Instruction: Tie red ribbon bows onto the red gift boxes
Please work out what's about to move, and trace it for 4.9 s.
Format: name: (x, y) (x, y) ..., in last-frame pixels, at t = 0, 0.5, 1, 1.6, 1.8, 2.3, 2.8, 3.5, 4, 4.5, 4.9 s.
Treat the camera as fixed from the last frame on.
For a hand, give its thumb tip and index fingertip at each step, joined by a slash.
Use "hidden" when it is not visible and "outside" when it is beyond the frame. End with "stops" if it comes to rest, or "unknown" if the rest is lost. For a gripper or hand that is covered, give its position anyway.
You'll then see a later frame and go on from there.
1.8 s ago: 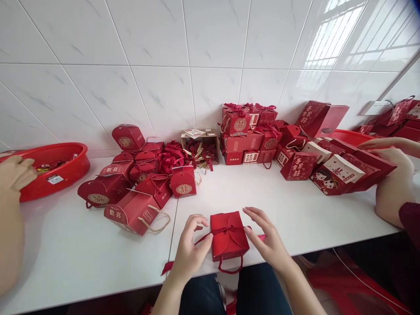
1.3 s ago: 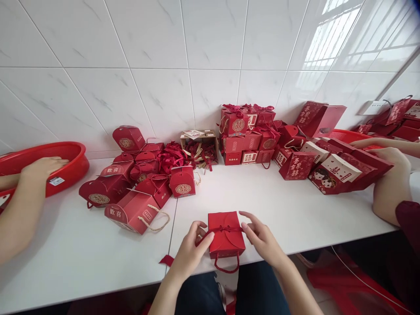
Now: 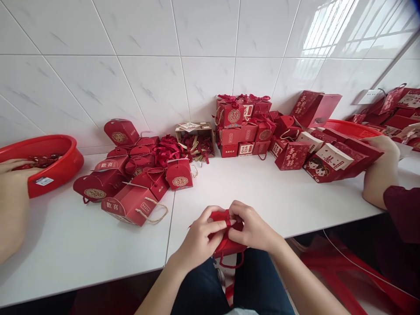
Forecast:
red gift box with red cord handles: (227, 236) (228, 230) (224, 229) (262, 150) (261, 107) (253, 113) stops
red satin ribbon: (227, 220) (227, 223) (223, 221) (267, 142) (264, 96) (254, 100) stops
red gift box with gold emblem and beige rope handles: (179, 174) (179, 174) (179, 174) (179, 174) (179, 174) (179, 174) (176, 176) (233, 209) stops
red satin ribbon: hidden hidden hidden hidden hidden hidden hidden (175, 168) (178, 218) (214, 254) (260, 264)
left hand: (223, 229)/(236, 227) (210, 219)/(210, 226) (206, 210)/(202, 216) unknown
right hand: (233, 231)/(234, 229) (252, 227)/(253, 229) (248, 229)/(246, 227) (257, 154)/(278, 138) (252, 109)/(276, 98) (250, 119)/(259, 108) (181, 186)/(183, 158) (240, 222)/(248, 189) (211, 248)/(195, 257) (249, 246)/(246, 236) (307, 241)/(295, 240)

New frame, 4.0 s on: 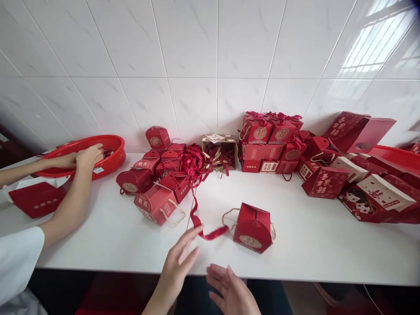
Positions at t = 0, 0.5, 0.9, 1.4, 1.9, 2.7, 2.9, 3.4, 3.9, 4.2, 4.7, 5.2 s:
red gift box with gold emblem and beige rope handles: (253, 228) (253, 228) (254, 227) (259, 235) (262, 237) (261, 245) (261, 245) (260, 246) (261, 247) (257, 243) (257, 251) (258, 256)
red satin ribbon: (199, 226) (231, 274) (283, 303) (278, 309) (277, 306) outside (272, 307) (269, 290) (276, 284) (309, 262) (280, 275) (275, 282)
left hand: (199, 247)/(202, 227) outside/(225, 294) (228, 223)/(248, 213) (246, 240)/(260, 231) (258, 228)/(269, 231) (261, 232)/(268, 235) (260, 232)/(268, 236) (261, 230)/(268, 233) (258, 230)/(264, 222) (244, 230)/(247, 228) (241, 227)/(240, 224) (242, 220)/(242, 230)
right hand: (227, 266)/(208, 270) (272, 277)/(267, 263) (349, 294)/(332, 286) (295, 259)/(286, 283) (296, 247)/(289, 269) (284, 255)/(279, 279) (280, 258)/(275, 274) (272, 234)/(264, 221) (284, 231)/(274, 234) (419, 284)/(390, 283) (253, 221)/(257, 236) (249, 225)/(247, 236)

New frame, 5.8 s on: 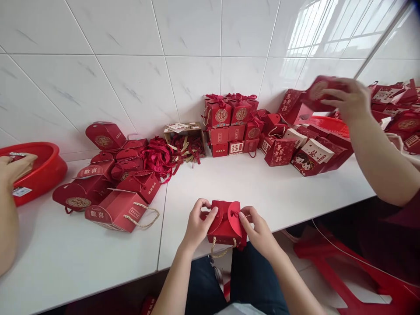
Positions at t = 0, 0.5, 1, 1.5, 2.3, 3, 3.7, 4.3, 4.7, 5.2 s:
red gift box with gold emblem and beige rope handles: (224, 223) (216, 223) (218, 224) (218, 223) (219, 224) (217, 223) (218, 223) (218, 231) (215, 239) (215, 242)
red satin ribbon: (234, 219) (224, 213) (220, 215) (221, 217) (222, 215) (220, 214) (220, 213) (211, 216) stops
left hand: (213, 206)/(209, 210) (198, 218)/(191, 231) (191, 212)/(190, 226) (199, 217)/(182, 230) (199, 238)/(198, 223) (180, 226)/(178, 227) (156, 223)/(155, 238) (171, 193)/(171, 195) (189, 177)/(193, 175) (203, 178)/(208, 171)
right hand: (240, 214)/(239, 217) (237, 208)/(237, 217) (239, 212)/(241, 211) (246, 216)/(249, 221) (242, 220)/(233, 223) (259, 207)/(257, 202) (259, 204)/(261, 198) (249, 186)/(251, 182) (245, 169)/(242, 170) (243, 171)/(247, 168)

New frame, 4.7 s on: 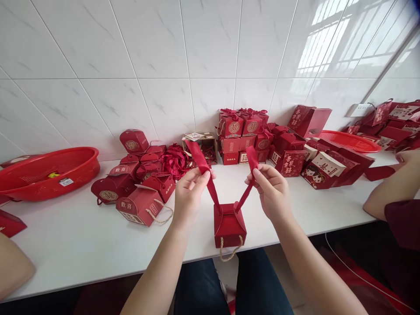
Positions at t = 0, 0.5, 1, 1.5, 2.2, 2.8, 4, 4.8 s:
red gift box with gold emblem and beige rope handles: (230, 226) (230, 226) (230, 226) (231, 227) (231, 225) (232, 224) (232, 222) (240, 228)
red satin ribbon: (226, 208) (226, 206) (229, 205) (229, 209) (231, 193) (235, 191) (233, 217) (240, 221)
left hand: (210, 173)/(213, 173) (222, 174)/(226, 170) (226, 180)/(231, 178) (226, 179)/(234, 180) (224, 188)/(228, 199) (216, 195)/(220, 190) (222, 214)/(215, 221) (232, 227)/(234, 232)
right hand: (256, 170)/(254, 171) (255, 171)/(258, 169) (261, 168)/(263, 166) (247, 169)/(246, 168) (246, 190)/(236, 194) (265, 195)/(256, 191) (248, 219)/(254, 222) (251, 212)/(256, 224)

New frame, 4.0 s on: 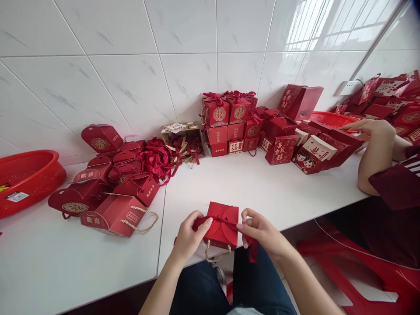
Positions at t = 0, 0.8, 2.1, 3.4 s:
red gift box with gold emblem and beige rope handles: (221, 226) (229, 233) (223, 236) (224, 233)
red satin ribbon: (222, 220) (230, 225) (224, 228) (222, 222)
left hand: (210, 218)/(203, 226) (220, 236)/(224, 239) (205, 223)/(208, 228) (208, 229)/(208, 225)
right hand: (238, 223)/(246, 223) (241, 213)/(247, 226) (246, 227)/(250, 231) (230, 226)/(224, 218)

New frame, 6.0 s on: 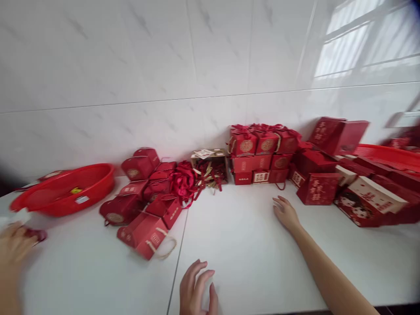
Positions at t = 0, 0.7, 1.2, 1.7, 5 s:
red gift box with gold Chinese characters: (142, 235) (137, 242) (232, 262) (232, 262) (250, 250)
red gift box with gold emblem: (165, 211) (165, 211) (165, 211) (159, 221) (157, 212)
left hand: (208, 287)/(213, 277) (142, 248)/(122, 232) (200, 288)/(179, 245) (160, 230)/(135, 218) (238, 254)/(239, 248)
right hand: (275, 208)/(271, 201) (282, 234)/(278, 229) (285, 266)/(283, 246) (285, 264)/(282, 247) outside

